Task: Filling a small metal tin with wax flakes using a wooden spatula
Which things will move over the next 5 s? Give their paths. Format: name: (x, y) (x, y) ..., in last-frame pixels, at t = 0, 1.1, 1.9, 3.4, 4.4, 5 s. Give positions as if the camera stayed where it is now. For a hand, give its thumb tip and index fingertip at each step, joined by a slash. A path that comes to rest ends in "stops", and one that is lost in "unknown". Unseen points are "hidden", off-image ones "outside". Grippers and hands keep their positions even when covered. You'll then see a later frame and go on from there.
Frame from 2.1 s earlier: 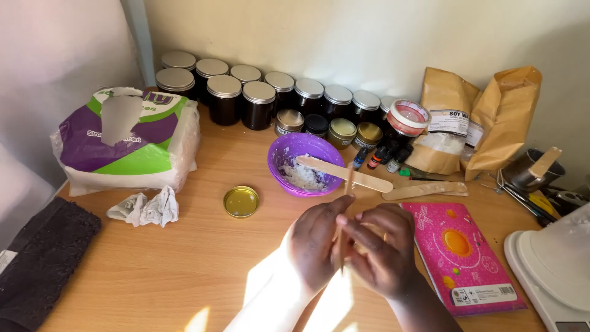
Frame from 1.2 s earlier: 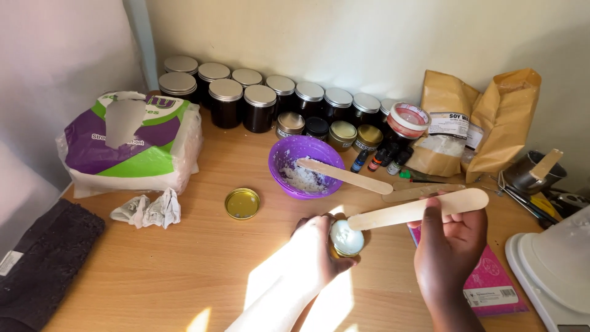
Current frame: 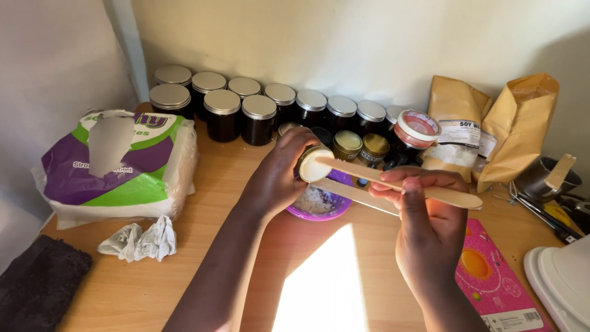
small gold tin of white wax: (315, 164) (318, 167) (317, 163) (303, 126) (417, 310) (416, 306)
wooden spatula: (396, 183) (370, 194) (409, 182) (442, 191) (502, 252) (503, 264)
left hand: (298, 181)/(321, 146) (294, 180)/(322, 151) (304, 179)/(318, 144) (298, 146)/(285, 110) outside/(407, 278) outside/(396, 257)
right hand: (412, 182)/(409, 186) (378, 199)/(380, 200) (436, 179)/(429, 185) (471, 169)/(456, 179) (536, 211)/(534, 196) (552, 224)/(539, 224)

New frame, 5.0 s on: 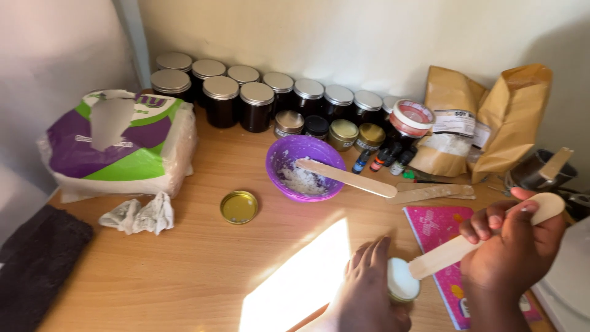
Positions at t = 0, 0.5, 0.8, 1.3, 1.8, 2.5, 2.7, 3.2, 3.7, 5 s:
wooden spatula: (483, 237) (485, 238) (487, 238) (485, 238) (480, 236) (469, 235) (465, 235) (441, 239) (481, 237) (484, 236)
left hand: (403, 313)/(384, 235) (402, 305)/(394, 261) (403, 307)/(394, 260) (404, 304)/(395, 262) (403, 307)/(395, 262) (404, 309)/(395, 262) (403, 311)/(396, 261) (403, 312)/(395, 260) (401, 307)/(386, 234) (410, 310)/(396, 259)
right hand: (530, 197)/(518, 198) (539, 203)/(523, 204) (538, 206)/(523, 205) (537, 205)/(520, 211) (530, 203)/(513, 211) (518, 201)/(499, 208) (512, 199)/(491, 207) (481, 196)/(467, 206) (518, 203)/(515, 206) (538, 205)/(519, 212)

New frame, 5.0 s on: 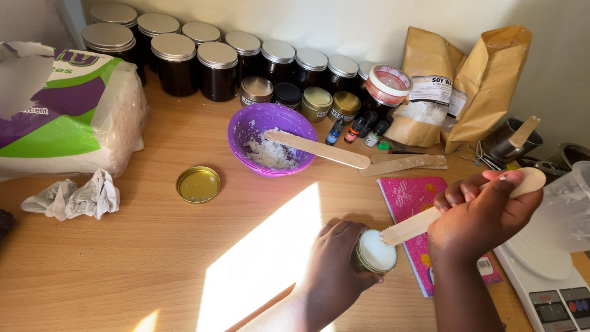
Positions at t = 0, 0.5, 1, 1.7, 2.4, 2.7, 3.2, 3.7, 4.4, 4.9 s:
wooden spatula: (459, 207) (450, 207) (438, 207) (413, 211) (452, 207) (468, 206) (464, 207) (438, 206) (422, 211) (468, 207)
left hand: (383, 285)/(370, 234) (383, 284)/(370, 235) (382, 285)/(370, 234) (381, 285)/(369, 234) (383, 278)/(360, 219) (377, 272)/(369, 232) (382, 280)/(368, 233) (383, 281)/(369, 236) (378, 274)/(375, 230) (383, 277)/(369, 230)
right hand: (516, 173)/(495, 182) (504, 172)/(484, 180) (488, 170)/(469, 177) (450, 170)/(436, 179) (500, 170)/(488, 178) (534, 170)/(506, 181) (518, 172)/(498, 182) (483, 168)/(465, 176) (460, 168)/(449, 178) (531, 169)/(504, 181)

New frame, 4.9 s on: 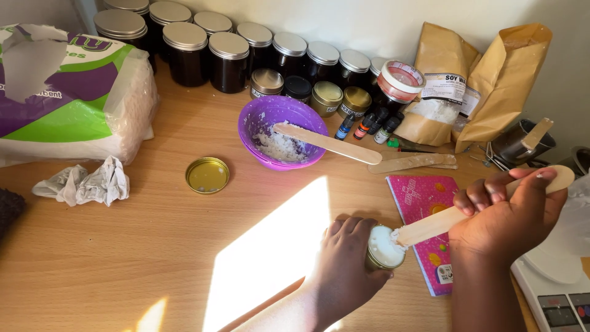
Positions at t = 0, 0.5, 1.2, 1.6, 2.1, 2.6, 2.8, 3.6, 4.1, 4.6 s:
wooden spatula: (481, 207) (479, 207) (444, 204) (419, 210) (443, 209) (485, 206) (483, 206) (450, 205) (419, 207) (429, 207)
left hand: (390, 275)/(377, 227) (392, 277)/(378, 229) (392, 282)/(380, 232) (393, 284)/(381, 235) (374, 274)/(371, 208) (388, 270)/(374, 229) (390, 273)/(376, 230) (391, 277)/(378, 232) (390, 280)/(378, 234) (392, 293)/(374, 212)
right hand: (550, 170)/(521, 181) (537, 173)/(514, 182) (488, 165)/(468, 176) (447, 171)/(438, 180) (487, 175)/(476, 182) (556, 177)/(525, 184) (548, 178)/(519, 184) (498, 170)/(478, 177) (447, 169)/(438, 177) (454, 184)/(460, 186)

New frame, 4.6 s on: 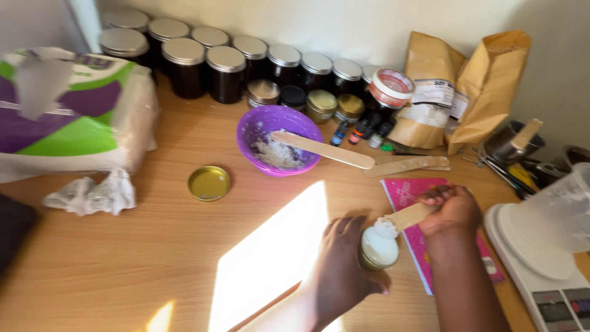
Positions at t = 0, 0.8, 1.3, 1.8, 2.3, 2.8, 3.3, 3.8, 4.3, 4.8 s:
wooden spatula: (422, 210) (300, 112) (237, 108) (227, 109) (239, 98) (421, 149) (459, 196) (429, 200) (471, 206) (470, 213)
wooden spatula: (324, 149) (324, 149) (312, 145) (290, 142) (300, 168) (283, 165) stops
left hand: (386, 294)/(367, 216) (303, 137)/(274, 96) (236, 104)/(242, 104) (224, 100)/(224, 92) (251, 92)/(257, 70) (392, 180)/(352, 122) (387, 274)/(351, 207) (382, 276)/(369, 222) (378, 274)/(365, 211) (384, 278)/(380, 240)
right hand: (446, 187)/(451, 189) (310, 92)/(305, 87) (325, 160)/(332, 150) (306, 183)/(304, 167) (319, 147)/(330, 117) (380, 142)/(380, 138) (442, 190)/(443, 191) (464, 156)/(446, 160) (533, 172)/(516, 172) (541, 185)/(514, 187)

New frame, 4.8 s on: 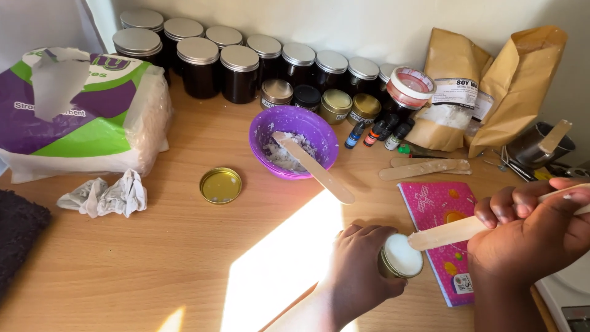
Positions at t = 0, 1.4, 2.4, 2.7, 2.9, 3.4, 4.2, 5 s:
wooden spatula: (502, 219) (491, 215) (447, 214) (439, 222) (484, 215) (508, 221) (499, 218) (469, 212)
left hand: (404, 284)/(399, 244) (407, 289)/(401, 246) (409, 291)/(402, 241) (398, 285)/(386, 212) (408, 284)/(385, 219) (407, 286)/(398, 239) stops
right hand: (588, 189)/(553, 191) (558, 183)/(536, 187) (486, 169)/(473, 177) (470, 181)/(473, 185) (534, 184)/(529, 186) (589, 190)/(556, 195) (570, 192)/(543, 195) (523, 175)/(503, 182)

